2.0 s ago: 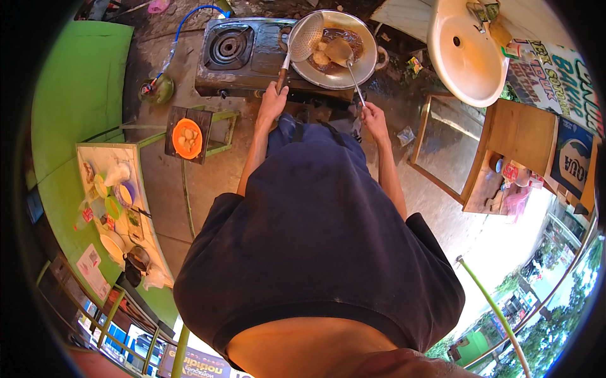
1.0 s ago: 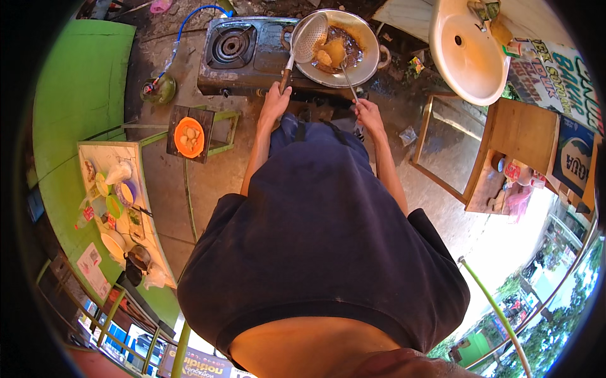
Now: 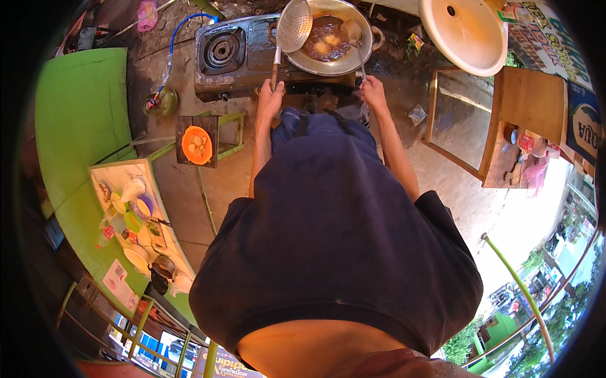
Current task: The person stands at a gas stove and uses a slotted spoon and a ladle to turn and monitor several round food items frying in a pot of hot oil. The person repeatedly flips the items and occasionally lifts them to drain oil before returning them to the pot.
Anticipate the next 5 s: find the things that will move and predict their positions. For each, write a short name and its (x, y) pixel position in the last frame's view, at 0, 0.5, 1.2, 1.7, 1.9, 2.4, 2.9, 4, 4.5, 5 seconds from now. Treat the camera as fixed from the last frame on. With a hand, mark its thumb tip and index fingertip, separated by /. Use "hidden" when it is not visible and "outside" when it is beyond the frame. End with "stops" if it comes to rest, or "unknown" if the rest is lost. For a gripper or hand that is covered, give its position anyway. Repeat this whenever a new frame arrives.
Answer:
perforated metal skimmer with wooden handle: (293, 32) (289, 35) (295, 34) (289, 33) (292, 35) (292, 34) (305, 37) (304, 37) (295, 34) (300, 36)
long-handled metal ladle: (354, 36) (338, 40) (355, 37) (328, 51) (328, 46) (325, 47) (352, 31) (356, 35) (333, 42) (351, 37)
round golden fritter: (321, 46) (321, 46) (321, 46) (321, 46) (312, 44) (313, 56) (326, 46) (326, 46) (312, 47) (322, 44)
round golden fritter: (332, 40) (319, 39) (319, 29) (319, 29) (326, 29) (336, 28) (340, 39) (329, 35) (317, 31) (332, 28)
right hand: (363, 80)/(359, 79) (358, 90)/(353, 87) (365, 84)/(362, 79) (351, 85)/(346, 85) (353, 89)/(348, 88) (363, 97)/(359, 94) (367, 81)/(365, 78) (372, 80)/(370, 78) (358, 83)/(353, 83) (371, 90)/(367, 88)

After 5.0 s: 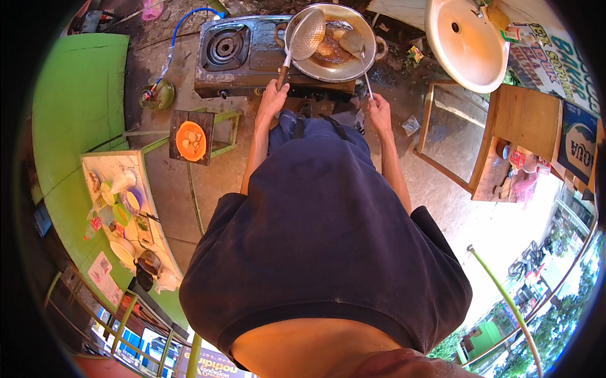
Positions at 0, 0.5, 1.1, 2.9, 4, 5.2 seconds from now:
long-handled metal ladle: (355, 45) (354, 38) (355, 44) (341, 50) (348, 44) (339, 46)
round golden fritter: (338, 35) (331, 35) (331, 35) (331, 35) (332, 50) (329, 51)
right hand: (370, 99)/(366, 96) (364, 80)/(362, 81) (370, 97)/(366, 95) (357, 79)/(352, 80) (362, 82)/(356, 82) (357, 82)/(353, 85)

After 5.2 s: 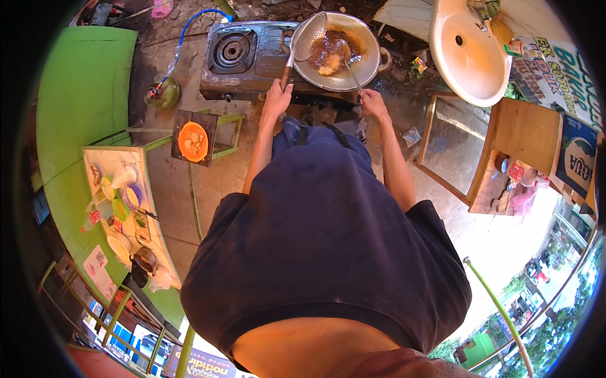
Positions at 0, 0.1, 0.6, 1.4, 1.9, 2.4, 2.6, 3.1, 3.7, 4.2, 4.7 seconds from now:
perforated metal skimmer with wooden handle: (307, 42) (308, 42) (318, 48) (316, 46) (310, 37) (299, 37) (299, 38) (301, 38) (302, 35) (299, 38) (303, 43)
long-handled metal ladle: (344, 56) (345, 55) (361, 53) (355, 50) (366, 38) (355, 37) (343, 43) (349, 24) (361, 9) (355, 39) (371, 49)
round golden fritter: (326, 70) (325, 70) (314, 58) stops
left hand: (290, 84)/(281, 84) (290, 84)/(281, 83) (290, 89)/(282, 88) (298, 85)/(298, 90) (293, 84)/(294, 87) (288, 84)/(285, 88) stops
right hand: (359, 92)/(356, 95) (361, 97)/(358, 100) (374, 100)/(374, 97) (364, 90)/(361, 92) (375, 94)/(375, 90) (366, 98)/(368, 92) (364, 100)/(365, 92) (361, 74)/(363, 67) (367, 67)/(370, 60) (370, 92)/(370, 87) (371, 102)/(368, 97)

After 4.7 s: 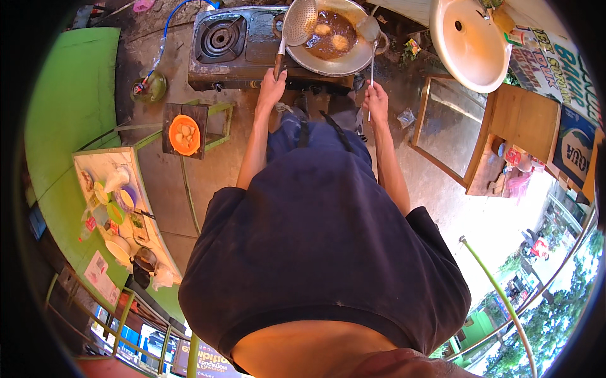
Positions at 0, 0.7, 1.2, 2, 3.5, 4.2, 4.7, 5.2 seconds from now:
long-handled metal ladle: (369, 33) (365, 29) (355, 16) (362, 23) (359, 23) (361, 28) (353, 29) (358, 27)
round golden fritter: (322, 29) (322, 29) (322, 29) (322, 29) (322, 29) (362, 40) (345, 33) (336, 32)
left hand: (283, 71)/(277, 74) (292, 66)/(289, 72) (287, 77)/(284, 82) (292, 72)/(286, 75) (299, 76)/(290, 79) (294, 76)/(286, 81) stops
right hand: (369, 87)/(365, 82) (374, 75)/(371, 72) (373, 69)/(367, 66) (380, 72)/(375, 67) (373, 70)/(367, 65) stops

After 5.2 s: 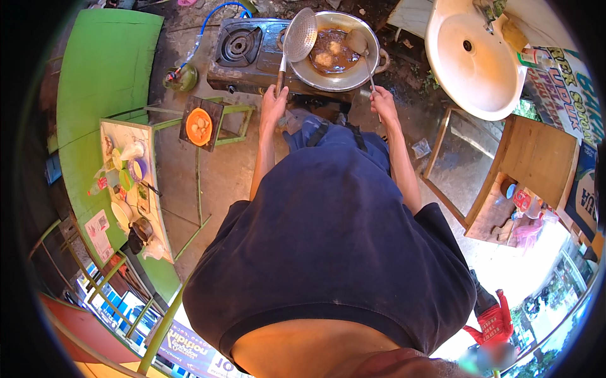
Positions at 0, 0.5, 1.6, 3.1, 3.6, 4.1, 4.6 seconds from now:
perforated metal skimmer with wooden handle: (299, 41) (299, 49) (291, 43) (302, 48) (302, 49) (304, 52) (300, 49)
long-handled metal ladle: (359, 44) (355, 48) (355, 47) (331, 60) (344, 54) (343, 58) (337, 55)
round golden fritter: (334, 47) (334, 47) (334, 54) (319, 66) (323, 62) (323, 62) (318, 57)
left hand: (286, 87)/(281, 90) (286, 95)/(280, 96) (284, 92)/(280, 99) (289, 97)/(284, 100) (289, 97)/(284, 103) (289, 100)/(282, 100) (287, 98)/(284, 105)
right hand: (372, 92)/(368, 87) (369, 95)/(365, 90) (369, 94)/(365, 90) (366, 102)/(361, 103) (371, 101)/(366, 99) (365, 101)/(359, 101) (365, 101)/(359, 100)

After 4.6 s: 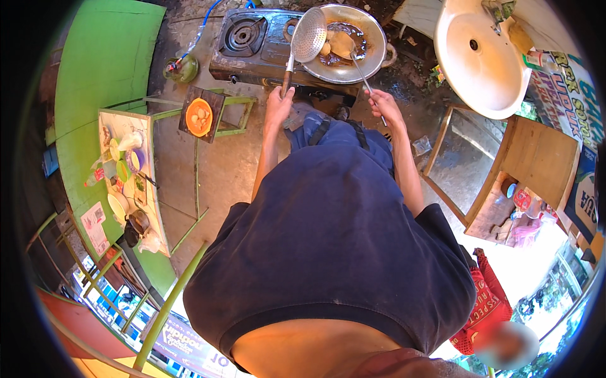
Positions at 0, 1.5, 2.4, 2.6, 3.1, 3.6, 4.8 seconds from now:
perforated metal skimmer with wooden handle: (307, 40) (313, 41) (300, 40) (300, 40) (304, 28) (306, 31) (314, 35)
long-handled metal ladle: (344, 47) (351, 48) (335, 53) (333, 55) (363, 40) stops
round golden fritter: hidden (347, 30) (353, 38) (353, 38) (353, 39) hidden (342, 46)
left hand: (292, 89)/(289, 95) (296, 88)/(288, 90) (288, 91)/(285, 98) (286, 90)/(284, 97) (287, 76)/(283, 83) (294, 75)/(291, 83) (292, 75)/(289, 82)
right hand: (371, 94)/(364, 93) (374, 94)/(369, 92) (365, 96)/(365, 92) (365, 100)/(365, 94) (378, 91)/(376, 89) (384, 79)/(379, 81) (381, 76)/(377, 78)

